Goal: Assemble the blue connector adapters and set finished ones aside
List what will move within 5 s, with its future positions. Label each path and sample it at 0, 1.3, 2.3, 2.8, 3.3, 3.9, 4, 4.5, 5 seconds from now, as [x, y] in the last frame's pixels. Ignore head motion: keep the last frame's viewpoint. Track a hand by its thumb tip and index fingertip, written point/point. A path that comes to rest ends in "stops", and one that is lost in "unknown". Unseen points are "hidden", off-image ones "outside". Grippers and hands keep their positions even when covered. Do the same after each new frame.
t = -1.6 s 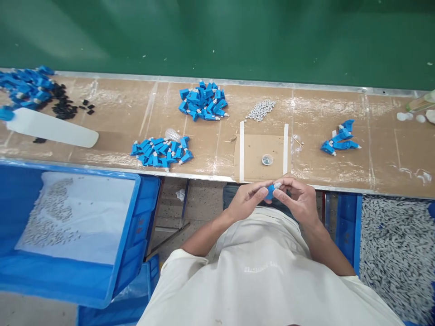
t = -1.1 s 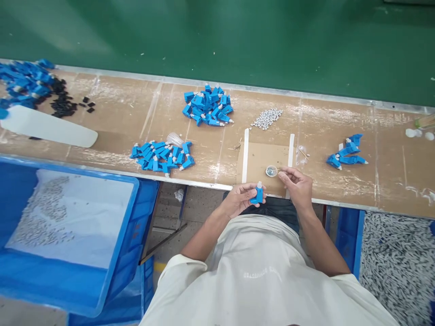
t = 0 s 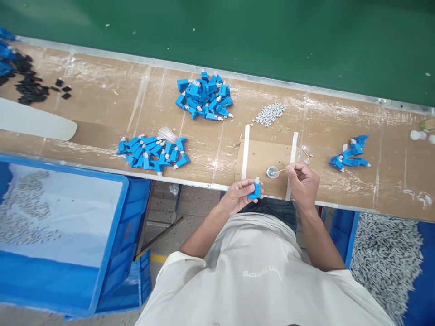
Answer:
blue connector adapter with white tip: [256, 190] [256, 192] [256, 193] [257, 192] [257, 192] [253, 184] [253, 184] [255, 181] [262, 185]
thin wooden applicator stick: [284, 168] [285, 175] [282, 176] [282, 177] [285, 177] [280, 169] [279, 170] [284, 170] [282, 183]
left hand: [256, 187]/[260, 186] [256, 188]/[261, 188] [256, 189]/[262, 188] [255, 189]/[263, 188] [256, 189]/[263, 188] [253, 180]/[256, 176] [253, 180]/[256, 177] [256, 179]/[260, 175] [261, 181]/[266, 179]
right hand: [287, 166]/[285, 170] [293, 170]/[294, 177] [289, 178]/[288, 181] [289, 177]/[288, 180] [296, 176]/[295, 180] [283, 170]/[279, 171] [279, 171]/[275, 171] [286, 172]/[284, 173] [294, 186]/[291, 184]

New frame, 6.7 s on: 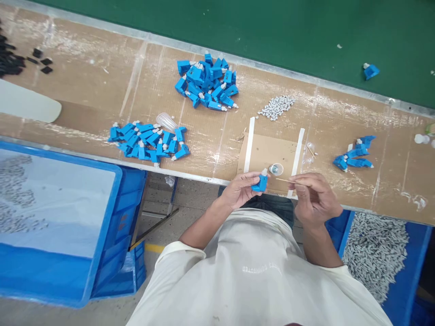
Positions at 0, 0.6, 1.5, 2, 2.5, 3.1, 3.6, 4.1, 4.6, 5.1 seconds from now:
blue connector adapter with white tip: [261, 184] [259, 183] [260, 182] [260, 181] [264, 179] [264, 172] [259, 160] [276, 159] [275, 165] [271, 164]
blue connector adapter with white tip: [370, 72] [370, 72] [365, 59] [333, 113] stops
left hand: [262, 179]/[267, 177] [260, 178]/[265, 177] [258, 177]/[264, 180] [259, 177]/[265, 176] [260, 176]/[266, 175] [260, 170]/[268, 168] [254, 156]/[256, 155] [276, 157]/[275, 148] [274, 162]/[274, 155] [273, 160]/[270, 153]
right hand: [295, 184]/[292, 181] [301, 144]/[298, 140] [350, 74]/[347, 77] [281, 114]/[275, 110] [267, 118]/[265, 121] [267, 114]/[263, 116] [272, 126]/[272, 125] [303, 163]/[294, 158] [298, 166]/[293, 158] [303, 155]/[294, 156]

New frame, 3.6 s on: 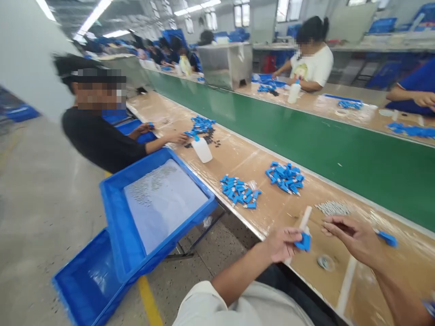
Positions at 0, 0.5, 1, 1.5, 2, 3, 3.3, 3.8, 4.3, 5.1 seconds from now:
blue connector adapter with white tip: [304, 241] [323, 243] [321, 248] [317, 247] [316, 246] [316, 250] [315, 247] [317, 253] [315, 255] [316, 261]
left hand: [301, 235]/[301, 236] [324, 240]/[322, 235] [321, 243]/[320, 241] [320, 243]/[316, 238] [317, 242]/[314, 237] [317, 247]/[316, 243] [317, 245]/[315, 240] [320, 247]/[319, 250] [320, 251]/[318, 254] [321, 258]/[313, 258]
right hand: [320, 220]/[319, 219] [345, 253]/[338, 249] [341, 254]/[337, 250] [346, 249]/[338, 249] [337, 250]/[330, 248] [324, 248]/[322, 252] [317, 247]/[321, 249] [324, 252]/[316, 242] [322, 255]/[315, 244] [324, 265]/[317, 254]

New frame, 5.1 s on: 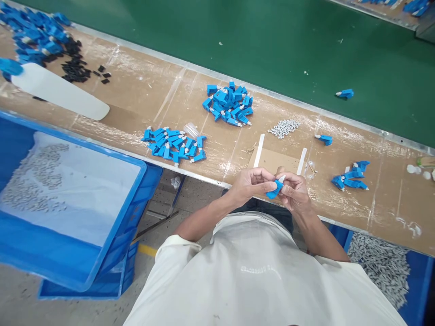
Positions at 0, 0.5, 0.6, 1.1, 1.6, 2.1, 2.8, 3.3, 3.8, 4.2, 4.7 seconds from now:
blue connector adapter with white tip: [275, 188] [259, 185] [258, 186] [241, 128] hidden hidden hidden hidden hidden hidden hidden
blue connector adapter with white tip: [346, 93] [346, 93] [346, 93] [346, 93] [346, 93] [333, 74] [303, 183] [276, 175] [270, 175] [274, 175] [279, 176]
left hand: [279, 186]/[273, 184] [259, 188]/[263, 184] [260, 188]/[262, 183] [245, 123]/[238, 122] [245, 146]/[240, 145] [265, 156]/[263, 156] [279, 175]/[277, 169] [263, 171]/[264, 166] [261, 172]/[262, 166] [264, 172]/[266, 167] [270, 174]/[271, 169]
right hand: [283, 190]/[277, 180] [286, 196]/[274, 177] [285, 196]/[273, 179] [292, 188]/[283, 179] [328, 118]/[329, 117] [320, 92]/[315, 89] [299, 179]/[298, 160] [284, 180]/[282, 181] [278, 182]/[274, 183] [285, 181]/[284, 184] [288, 182]/[283, 185]

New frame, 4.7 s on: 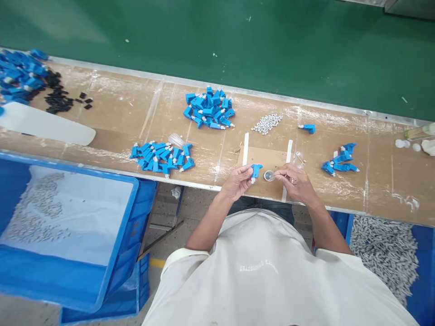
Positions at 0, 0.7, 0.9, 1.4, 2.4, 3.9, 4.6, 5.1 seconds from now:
blue connector adapter with white tip: [256, 170] [263, 174] [263, 174] [260, 173] [255, 176] [248, 169] [255, 166] [261, 170]
left hand: [257, 170]/[259, 165] [265, 175]/[269, 177] [265, 175]/[269, 177] [264, 175]/[268, 175] [259, 178]/[267, 175] [249, 172]/[259, 169] [255, 166]/[262, 160] [261, 170]/[266, 160]
right hand: [276, 175]/[273, 178] [288, 180]/[281, 180] [286, 180]/[279, 179] [282, 180]/[276, 179] [288, 181]/[282, 181] [269, 135]/[268, 138] [277, 165]/[276, 163] [274, 174]/[274, 172]

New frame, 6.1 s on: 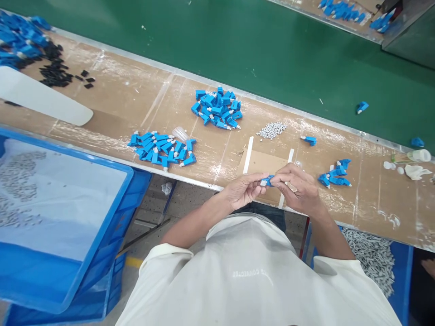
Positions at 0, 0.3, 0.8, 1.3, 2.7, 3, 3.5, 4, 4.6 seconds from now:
blue connector adapter with white tip: [268, 181] [268, 181] [269, 182] [266, 181] [270, 182] [271, 178] [276, 159] [251, 105] hidden
blue connector adapter with white tip: [362, 107] [362, 107] [362, 107] [362, 107] [362, 107] [362, 107] [362, 107] [362, 107] [314, 82]
left hand: [267, 175]/[265, 179] [267, 176]/[266, 179] [265, 179]/[268, 180] [269, 176]/[268, 179] [264, 180]/[266, 182] [267, 176]/[267, 184] [262, 159]/[266, 171] [242, 163]/[238, 162] [238, 166]/[241, 166]
right hand: [275, 183]/[269, 185] [275, 184]/[266, 186] [277, 185]/[267, 185] [280, 184]/[281, 184] [267, 184]/[261, 178] [264, 179]/[262, 176] [271, 159]/[269, 159] [245, 105]/[246, 107] [305, 88]/[311, 87]

